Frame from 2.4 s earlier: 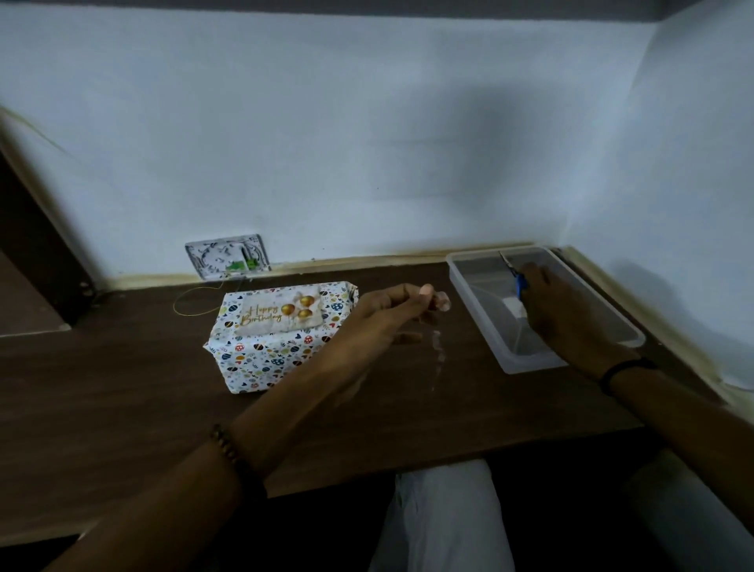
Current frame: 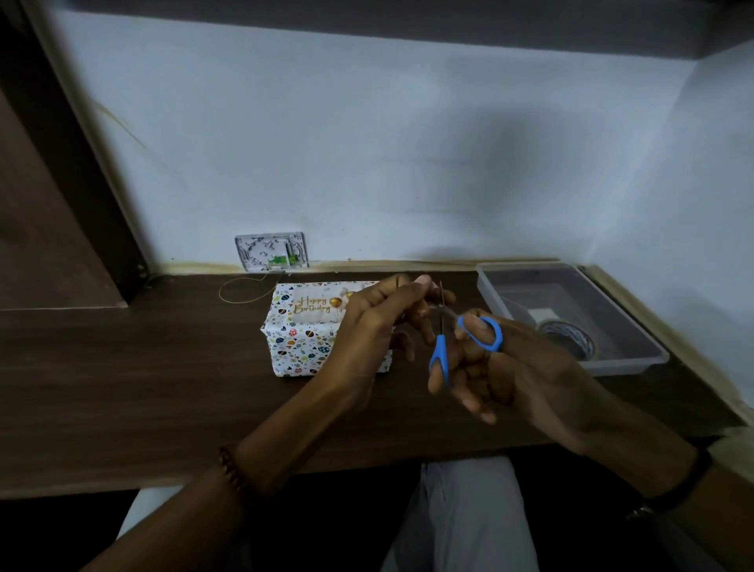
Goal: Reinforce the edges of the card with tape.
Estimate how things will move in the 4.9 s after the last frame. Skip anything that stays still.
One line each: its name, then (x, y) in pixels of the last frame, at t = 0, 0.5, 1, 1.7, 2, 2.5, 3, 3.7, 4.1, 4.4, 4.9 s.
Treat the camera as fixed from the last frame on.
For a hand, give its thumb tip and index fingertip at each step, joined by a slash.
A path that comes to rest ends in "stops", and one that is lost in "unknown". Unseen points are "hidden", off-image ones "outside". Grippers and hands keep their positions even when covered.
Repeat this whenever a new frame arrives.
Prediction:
blue-handled scissors: (452, 328) (457, 321) (468, 323) (520, 323) (540, 322) (526, 329) (534, 329) (546, 331) stops
small piece of clear tape: (434, 295) (435, 293) (433, 295) (466, 340) (487, 338) (475, 331) (425, 304) (293, 280) (287, 297) (275, 304) (276, 306)
left hand: (421, 281)/(421, 314) (426, 284)/(423, 317) (424, 291)/(420, 317) (451, 315)/(464, 342) (459, 308)/(481, 330) (433, 298)/(465, 318) (376, 280)/(411, 296) (230, 273)/(259, 279) (249, 291)/(275, 305) stops
right hand: (445, 326)/(425, 346) (477, 308)/(441, 339) (490, 319)/(482, 340) (505, 334)/(522, 329) (535, 334)/(550, 333) (543, 329)/(543, 329) (433, 278)/(427, 306) (297, 273)/(298, 278) (290, 292)/(293, 293) (283, 302)/(287, 299) (285, 303)/(288, 272)

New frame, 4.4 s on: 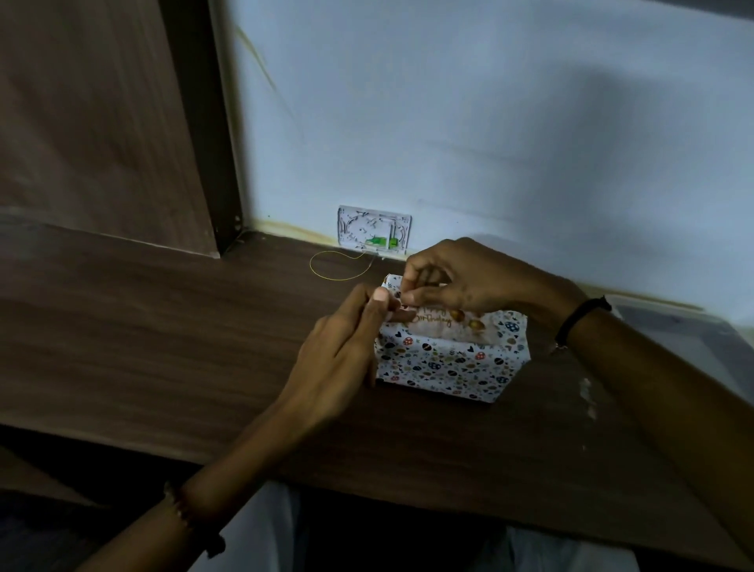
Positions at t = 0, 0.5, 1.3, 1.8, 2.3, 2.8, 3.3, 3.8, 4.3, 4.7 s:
small piece of clear tape: (398, 302) (397, 304) (417, 286) (502, 314) (600, 373) (616, 401) hidden hidden hidden hidden
narrow strip of clear tape: (588, 402) (588, 402) (588, 402) (588, 402) (588, 402) (588, 402) (590, 410) (592, 418) (615, 408) (662, 439)
left hand: (383, 288)/(401, 309) (378, 289)/(400, 308) (413, 300)/(410, 296) (501, 321)/(480, 309) (591, 365)/(563, 353) (584, 430)/(575, 413) (573, 408)/(567, 387) (596, 438)/(594, 424) (610, 407)/(630, 417) (653, 453)/(669, 449)
right hand: (402, 300)/(404, 296) (403, 300)/(408, 263) (424, 278)/(429, 273) (515, 315)/(494, 320) (615, 386)/(591, 371) (638, 391)/(636, 392) (587, 404)/(583, 394) (593, 411)/(598, 396) (629, 413)/(625, 397) (703, 461)/(682, 430)

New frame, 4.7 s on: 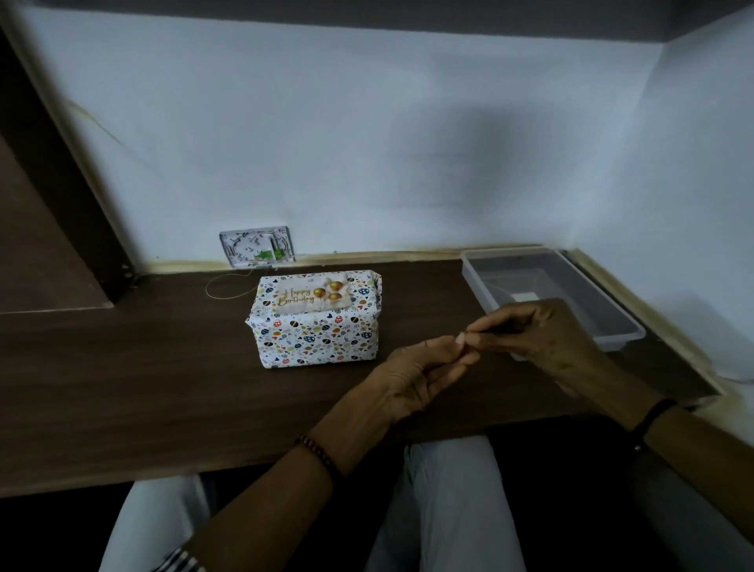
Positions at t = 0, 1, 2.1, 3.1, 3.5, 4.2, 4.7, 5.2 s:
blue-handled scissors: (526, 315) (526, 315) (526, 315) (526, 315) (526, 315) (522, 317) (512, 307) (503, 297)
narrow strip of clear tape: (463, 339) (484, 353) hidden hidden hidden hidden hidden hidden
left hand: (462, 351)/(468, 344) (484, 364)/(493, 353) (591, 483)/(590, 484) (598, 488)/(600, 483) (569, 416)/(576, 420) (509, 337)/(510, 308) (504, 322)/(495, 310) (493, 315)/(494, 306)
right hand: (479, 342)/(473, 327) (492, 361)/(485, 345) (644, 489)/(629, 494) (626, 504)/(617, 502) (580, 412)/(602, 415) (526, 312)/(522, 302) (511, 316)/(511, 326) (515, 290)/(511, 298)

